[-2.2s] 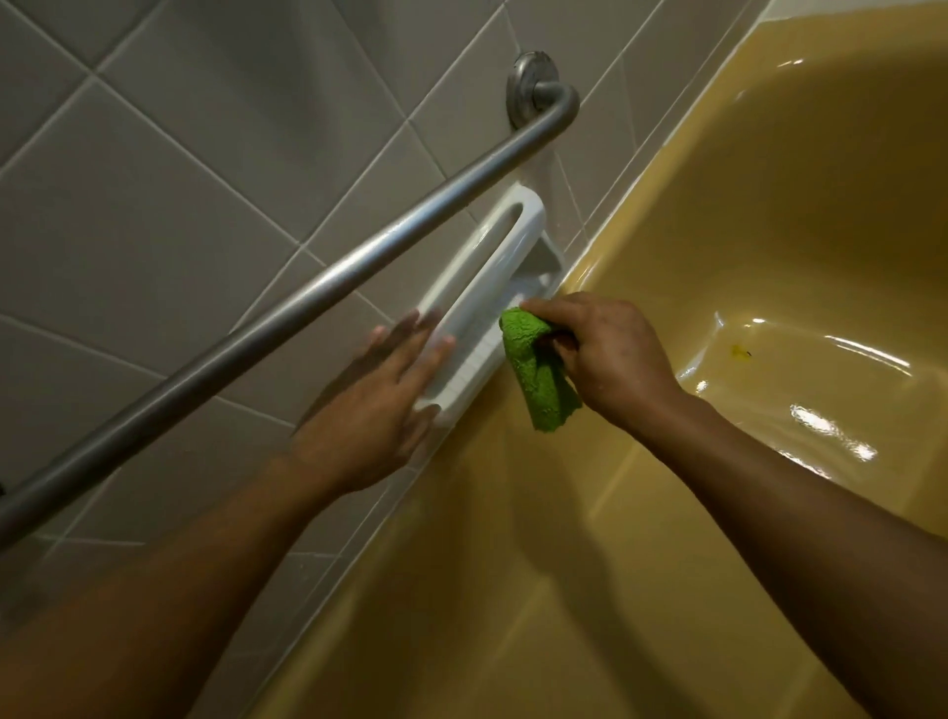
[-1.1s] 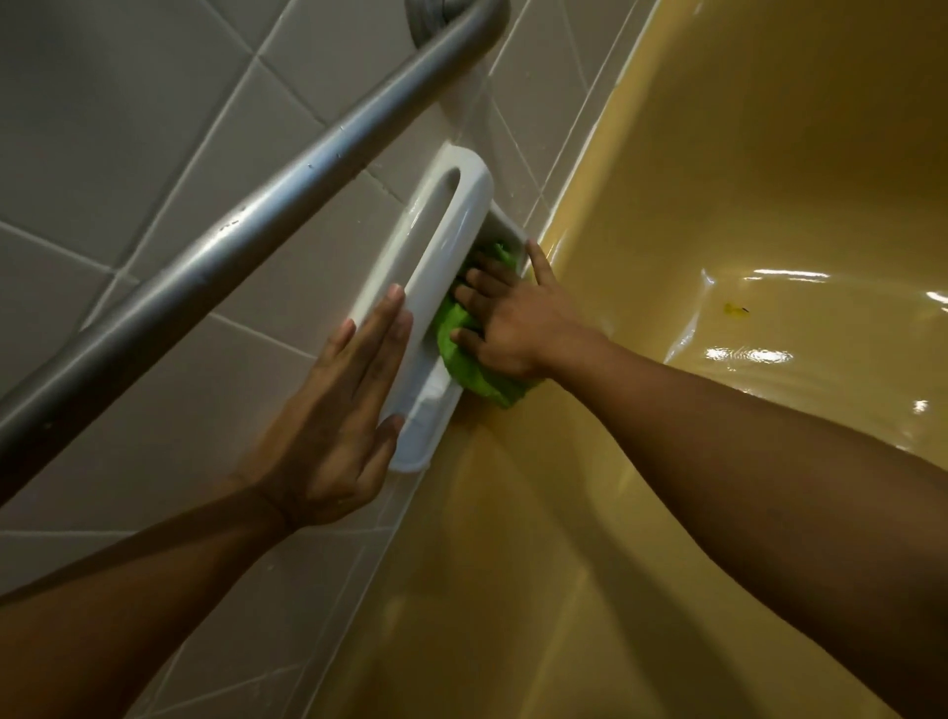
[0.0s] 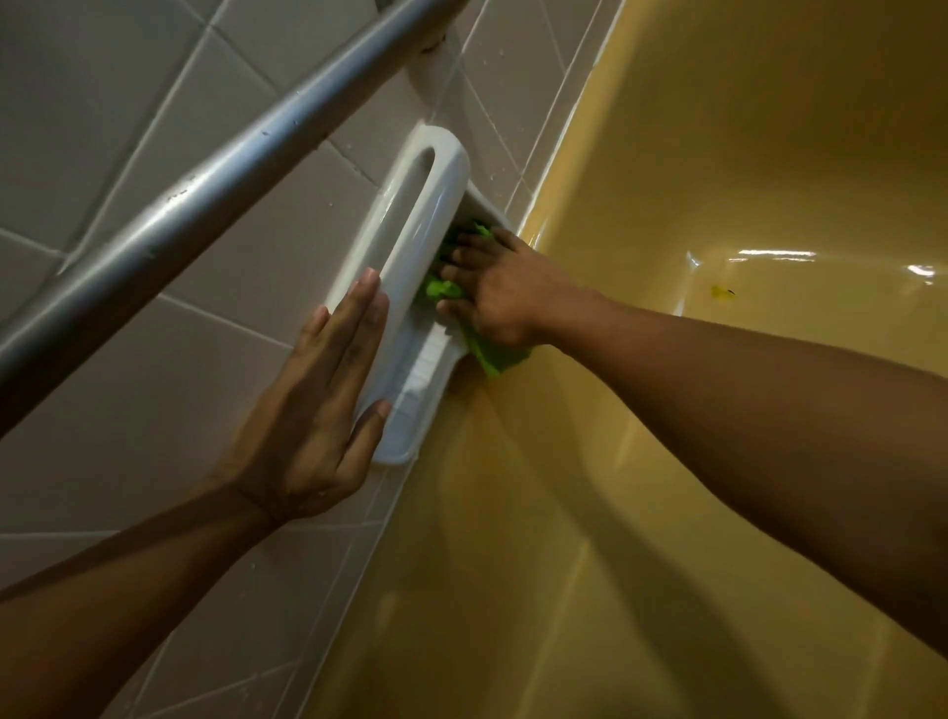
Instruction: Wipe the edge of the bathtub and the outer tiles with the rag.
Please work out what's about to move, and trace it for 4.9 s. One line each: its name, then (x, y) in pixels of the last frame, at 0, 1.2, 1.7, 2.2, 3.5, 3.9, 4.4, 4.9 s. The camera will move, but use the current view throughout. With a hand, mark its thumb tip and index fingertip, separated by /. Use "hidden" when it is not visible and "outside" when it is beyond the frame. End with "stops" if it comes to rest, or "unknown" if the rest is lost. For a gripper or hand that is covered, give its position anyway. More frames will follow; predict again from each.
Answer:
green rag: (477, 304) (404, 469) (510, 279) (300, 386) (381, 456) (488, 473) (426, 501) (445, 514)
left hand: (385, 396)/(374, 293) (374, 380)/(377, 293) (376, 381)/(371, 300) (336, 674)/(342, 572) (378, 700)/(400, 629) (376, 696)/(396, 628) (375, 684)/(389, 622) outside/(333, 704)
right hand: (439, 300)/(434, 267) (375, 457)/(369, 420) (507, 221)/(507, 186) (294, 458)/(274, 410) (420, 487)/(369, 481) (474, 483)/(455, 439) (401, 561)/(389, 511) (423, 514)/(406, 465)

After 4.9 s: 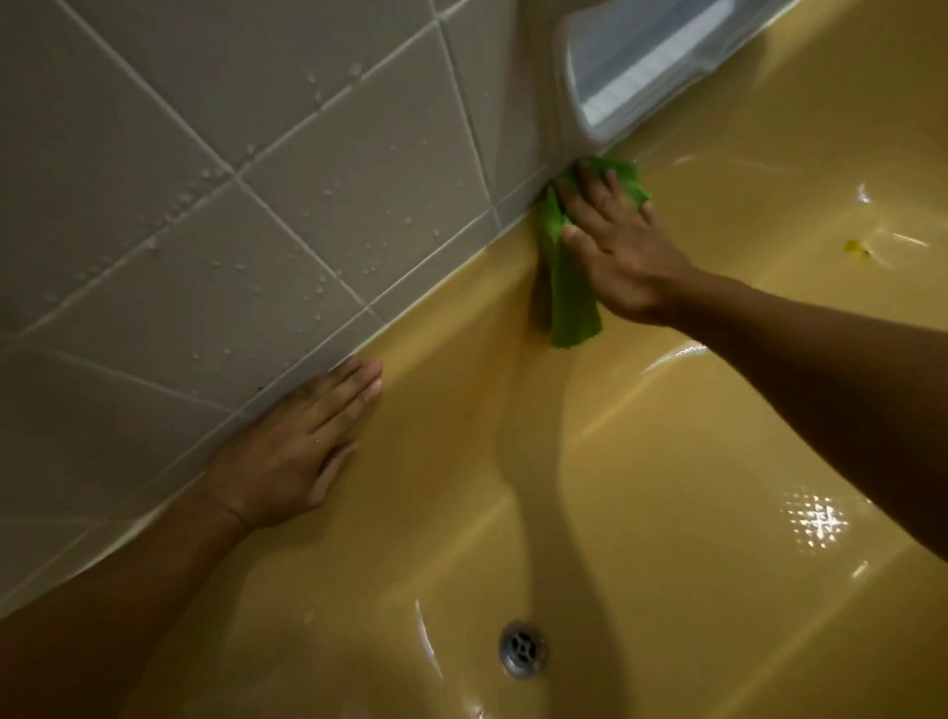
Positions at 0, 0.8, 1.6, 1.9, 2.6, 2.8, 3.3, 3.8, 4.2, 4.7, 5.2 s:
green rag: (581, 245) (509, 286) (564, 258) (490, 312) (433, 345) (450, 310) (454, 308) (317, 408) (429, 333) (283, 442) (286, 447)
left hand: (358, 440)/(373, 377) (349, 444)/(366, 380) (349, 446)/(368, 383) (323, 467)/(343, 404) (276, 512)/(288, 441) (275, 513)/(289, 440) (275, 510)/(288, 438) (223, 579)/(215, 502) (190, 630)/(166, 556) (182, 642)/(147, 578) (164, 686)/(110, 632)
right hand: (569, 224)/(564, 174) (485, 305)/(478, 239) (549, 243)/(542, 180) (489, 326)/(459, 252) (443, 319)/(445, 275) (465, 256)/(510, 227) (414, 351)/(454, 279) (315, 459)/(288, 402) (424, 367)/(421, 310) (255, 492)/(259, 439) (312, 493)/(258, 456)

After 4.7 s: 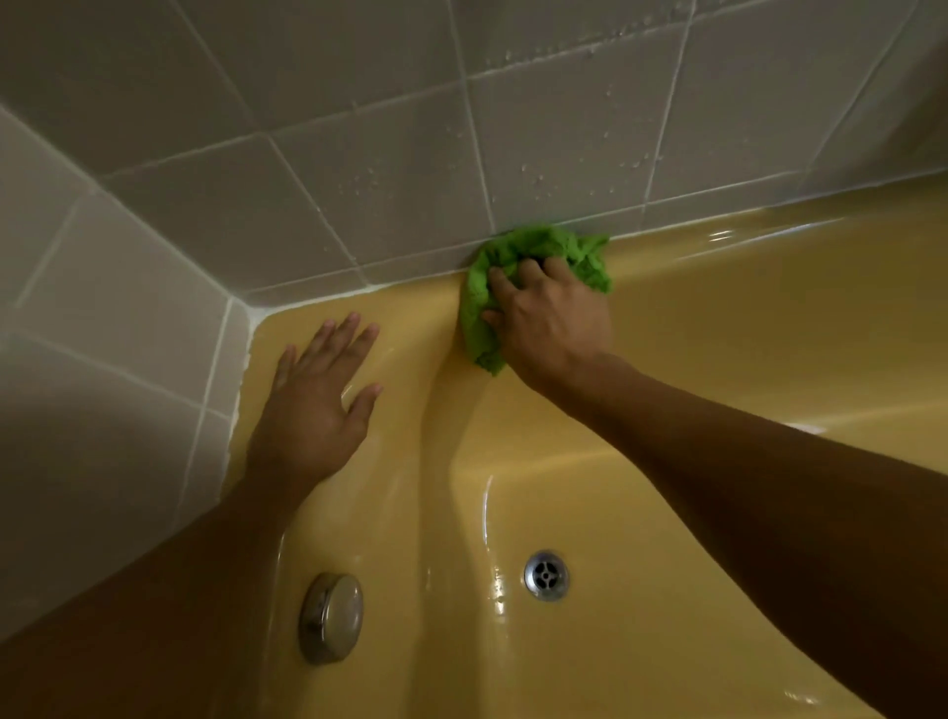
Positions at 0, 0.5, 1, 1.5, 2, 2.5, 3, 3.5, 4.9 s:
green rag: (521, 279) (523, 284) (413, 318) (406, 323) (389, 327) (338, 344) (343, 347) (297, 355) (235, 520)
left hand: (373, 385)/(369, 327) (354, 405)/(334, 348) (338, 435)/(301, 381) (303, 554)/(260, 495) (293, 608)/(263, 548) outside/(445, 629) outside/(248, 687) outside outside
right hand: (487, 303)/(499, 269) (521, 331)/(497, 279) (400, 327)/(380, 304) (397, 340)/(375, 308) (377, 344)/(357, 312) (319, 351)/(298, 324) (321, 371)/(308, 340) (261, 386)/(260, 354) (253, 577)/(220, 560)

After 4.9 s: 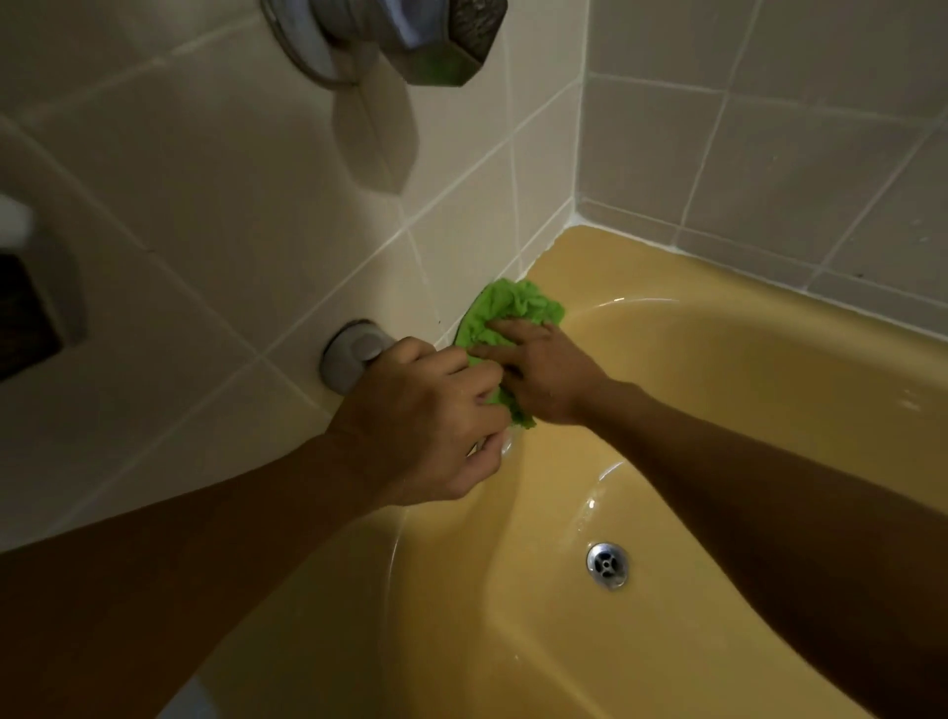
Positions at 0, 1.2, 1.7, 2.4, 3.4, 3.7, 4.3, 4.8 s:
green rag: (504, 329) (413, 457) (408, 461) (375, 499) (354, 616) (340, 529) outside (296, 618)
left hand: (505, 420)/(475, 427) (349, 626)/(369, 553) (340, 629)/(354, 559) (314, 619)/(315, 561) outside/(227, 626) outside/(203, 637) outside/(195, 643) outside/(196, 640)
right hand: (494, 367)/(474, 346) (419, 470)/(408, 443) (405, 442)/(402, 415) (354, 518)/(345, 478) (329, 647)/(325, 583) (296, 571)/(310, 509) outside/(362, 658) (208, 706)/(236, 621)

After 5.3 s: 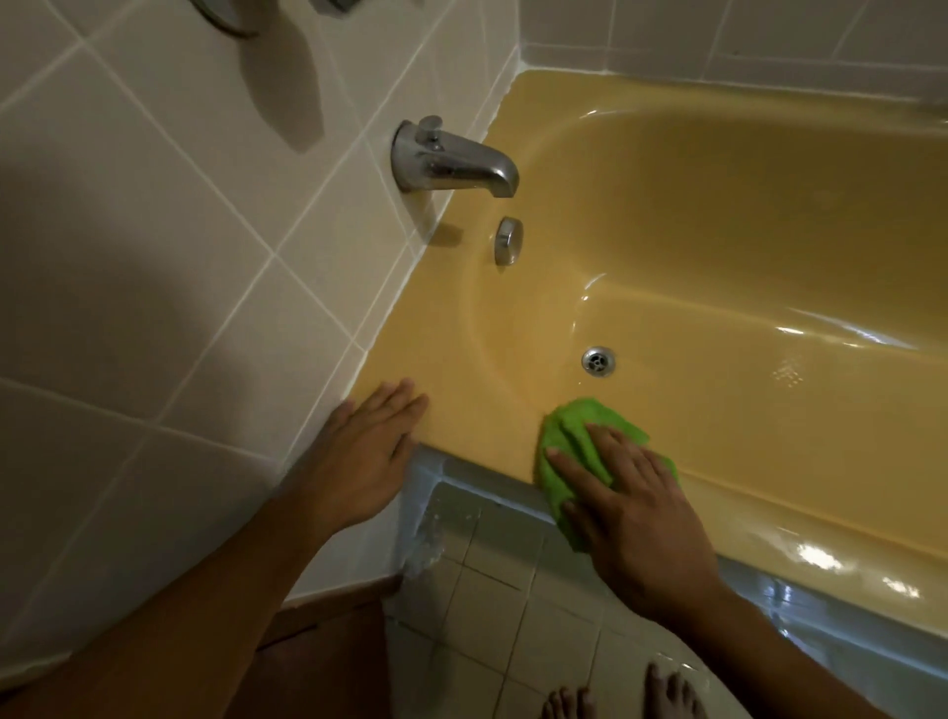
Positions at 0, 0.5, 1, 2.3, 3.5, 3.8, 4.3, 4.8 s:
green rag: (592, 457) (569, 446) (691, 499) outside outside outside outside outside
left hand: (410, 430)/(426, 391) (501, 408)/(486, 355) (551, 431)/(540, 402) (818, 551)/(757, 486) outside/(921, 540) outside/(921, 540) outside/(906, 546) outside
right hand: (573, 499)/(557, 447) (542, 487)/(530, 438) (674, 540)/(642, 482) outside outside outside outside outside

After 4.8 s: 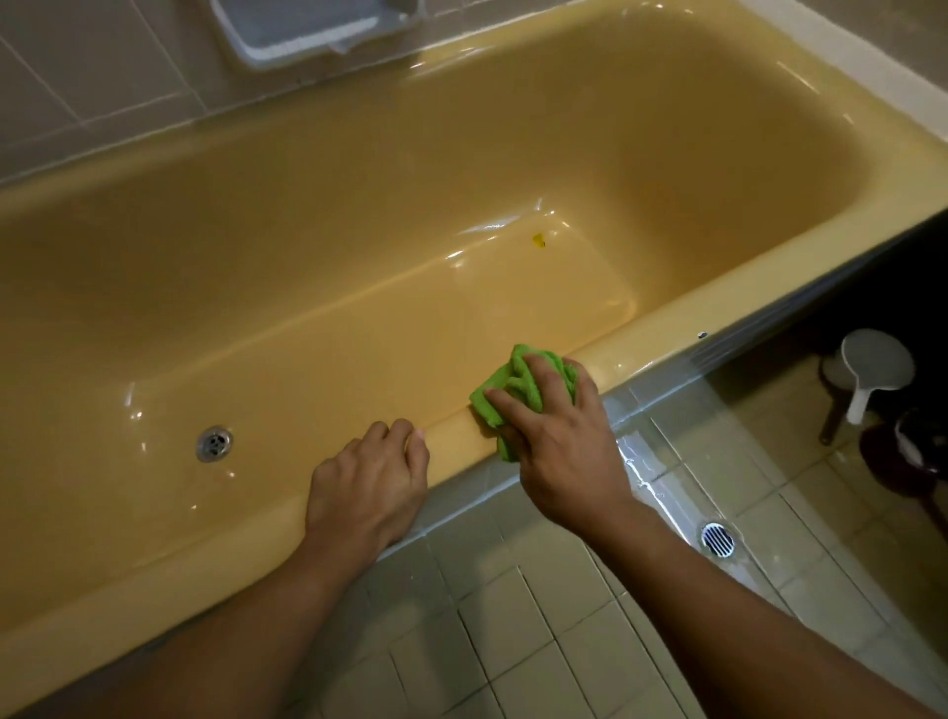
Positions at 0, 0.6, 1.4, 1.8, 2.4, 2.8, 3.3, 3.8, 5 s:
green rag: (521, 393) (585, 370) (666, 341) (708, 298) (725, 301) (789, 263) (833, 230) (859, 230) (935, 175)
left hand: (416, 432)/(408, 449) (507, 426)/(498, 375) (600, 397)/(581, 340) (627, 385)/(616, 327) (690, 357)/(680, 293) (716, 339)/(694, 287) (761, 314)/(735, 263) (793, 301)/(768, 252) (902, 249)/(909, 189)
right hand: (514, 435)/(494, 391) (581, 403)/(563, 363) (655, 367)/(644, 330) (698, 312)/(688, 288) (716, 323)/(703, 296) (780, 281)/(767, 259) (816, 241)/(802, 225) (853, 248)/(834, 226) (927, 189)/(910, 174)

